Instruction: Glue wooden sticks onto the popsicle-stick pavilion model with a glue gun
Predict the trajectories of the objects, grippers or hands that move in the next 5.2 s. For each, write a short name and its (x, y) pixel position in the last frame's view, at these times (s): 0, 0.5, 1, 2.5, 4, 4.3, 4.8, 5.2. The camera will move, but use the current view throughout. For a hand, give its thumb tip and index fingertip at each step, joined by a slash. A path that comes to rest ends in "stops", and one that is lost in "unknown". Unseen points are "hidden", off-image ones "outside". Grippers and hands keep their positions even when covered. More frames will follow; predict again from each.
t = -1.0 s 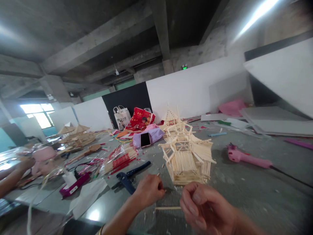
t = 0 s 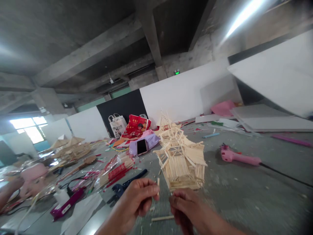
short wooden stick: (158, 185) (167, 178) (167, 175) (167, 174) hidden hidden hidden hidden
left hand: (160, 187)/(158, 195) (167, 175)/(162, 180) (167, 172)/(162, 177) stops
right hand: (169, 199)/(171, 212) (172, 215)/(173, 227) (173, 217)/(172, 227) (172, 217)/(172, 228) (171, 214)/(172, 228) (191, 215)/(198, 234) (234, 154)/(240, 149) (234, 161)/(236, 160)

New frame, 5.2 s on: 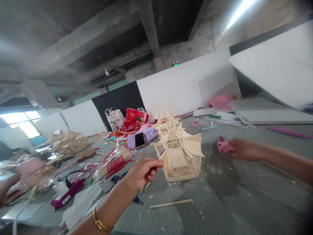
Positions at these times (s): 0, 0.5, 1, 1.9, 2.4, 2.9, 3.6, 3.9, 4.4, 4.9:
pink hot glue gun: (231, 147) (230, 147) (234, 144) (173, 155) (173, 154) (173, 155) (167, 151) (173, 151) (183, 152) (186, 157)
right hand: (230, 152)/(231, 151) (231, 148)/(231, 149) (224, 154)/(230, 164) (177, 162)/(197, 173) (176, 161)/(192, 169) (176, 161)/(194, 170) (175, 155)/(200, 167) (183, 156)/(207, 167) (187, 155)/(213, 168) (188, 163)/(214, 176)

